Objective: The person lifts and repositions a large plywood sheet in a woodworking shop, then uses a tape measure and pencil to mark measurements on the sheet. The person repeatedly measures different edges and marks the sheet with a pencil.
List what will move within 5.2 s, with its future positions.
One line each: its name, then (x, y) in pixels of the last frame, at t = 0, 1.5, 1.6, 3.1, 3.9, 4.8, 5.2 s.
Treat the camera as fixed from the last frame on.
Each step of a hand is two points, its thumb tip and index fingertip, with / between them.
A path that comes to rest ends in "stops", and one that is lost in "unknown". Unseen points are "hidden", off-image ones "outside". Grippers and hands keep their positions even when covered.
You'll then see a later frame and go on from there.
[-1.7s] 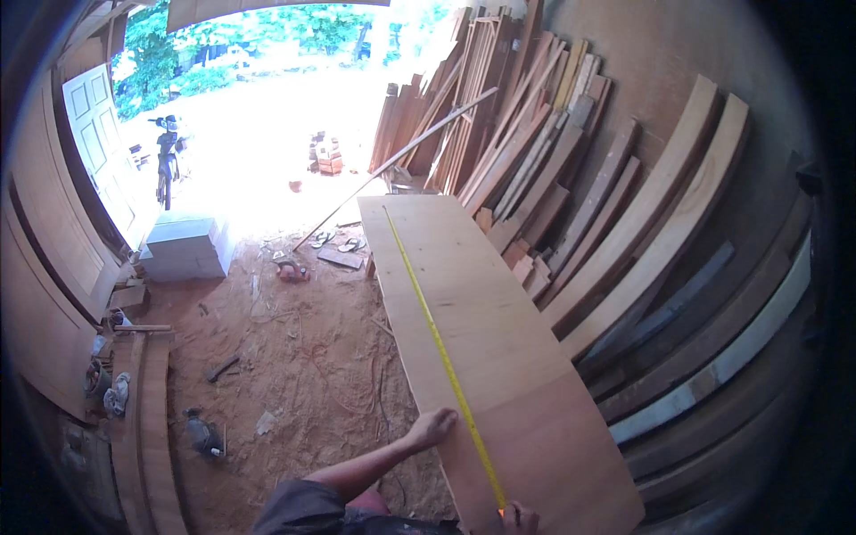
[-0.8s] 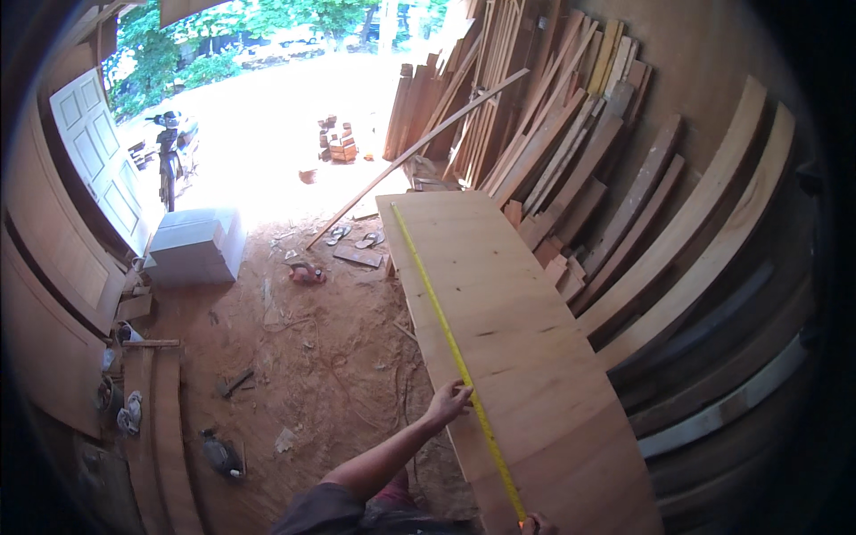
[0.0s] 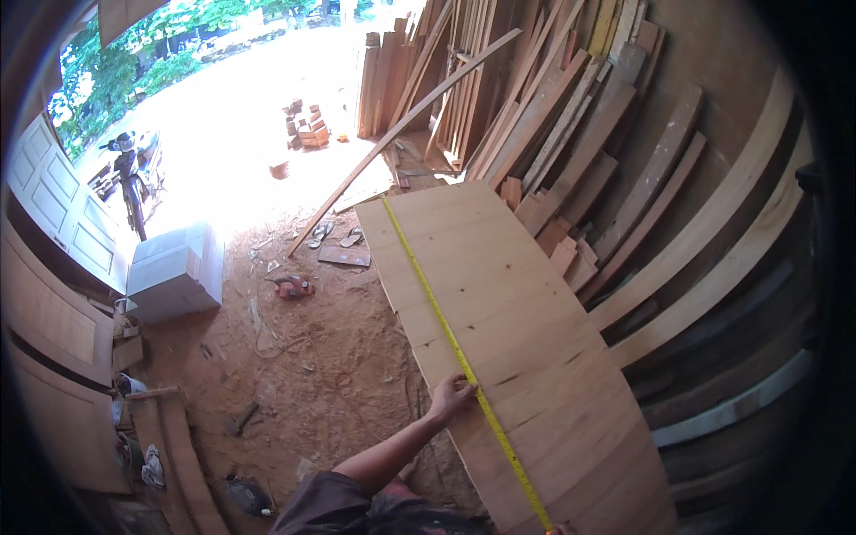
yellow tape measure with orange-black case: (467, 370) (528, 496) (531, 506) outside outside outside hidden
left hand: (476, 384)/(471, 378) (394, 411)/(393, 398) (387, 424)/(387, 412) outside outside outside unknown
right hand: (554, 530)/(552, 528) outside outside outside outside unknown

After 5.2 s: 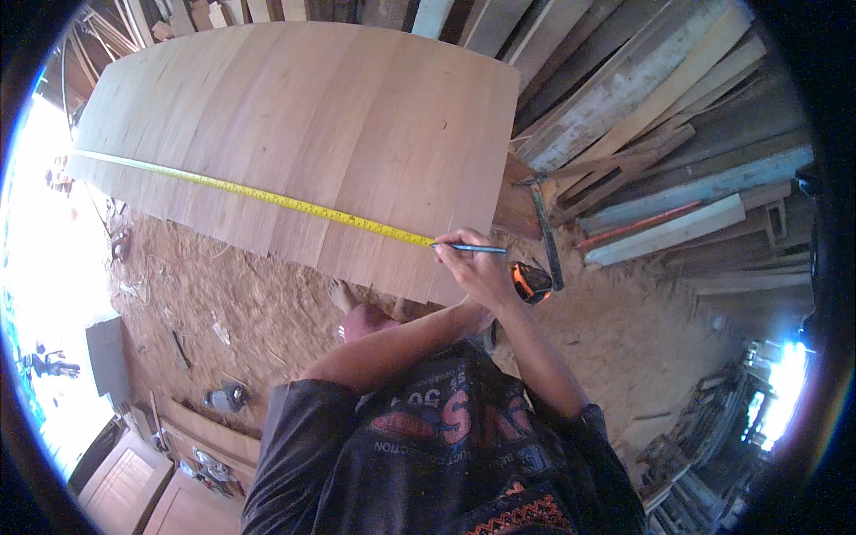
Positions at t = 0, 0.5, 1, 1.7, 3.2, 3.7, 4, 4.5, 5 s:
dark pencil: (472, 247) (459, 240) stops

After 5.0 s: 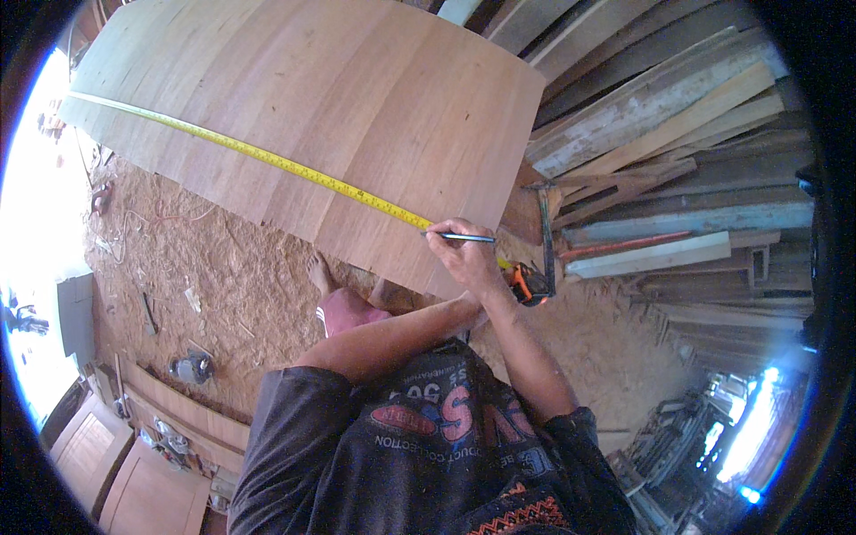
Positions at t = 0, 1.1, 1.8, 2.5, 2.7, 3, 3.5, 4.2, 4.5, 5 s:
yellow tape measure with orange-black case: hidden (333, 220) (276, 72) (300, 35) (305, 31) (314, 35) (322, 33) (399, 45) (361, 41) (398, 51)
dark pencil: (461, 237) (530, 326) (563, 237) (593, 207) (597, 202) (597, 203) (606, 192) (568, 136) (576, 144) hidden
right hand: (432, 234)/(435, 233) (514, 309)/(511, 298) (535, 224)/(532, 215) (570, 194)/(569, 190) (578, 188)/(573, 190) (578, 189)/(577, 188) (585, 176)/(585, 179) (555, 125)/(555, 121) (565, 125)/(563, 124) (569, 116)/(567, 110)

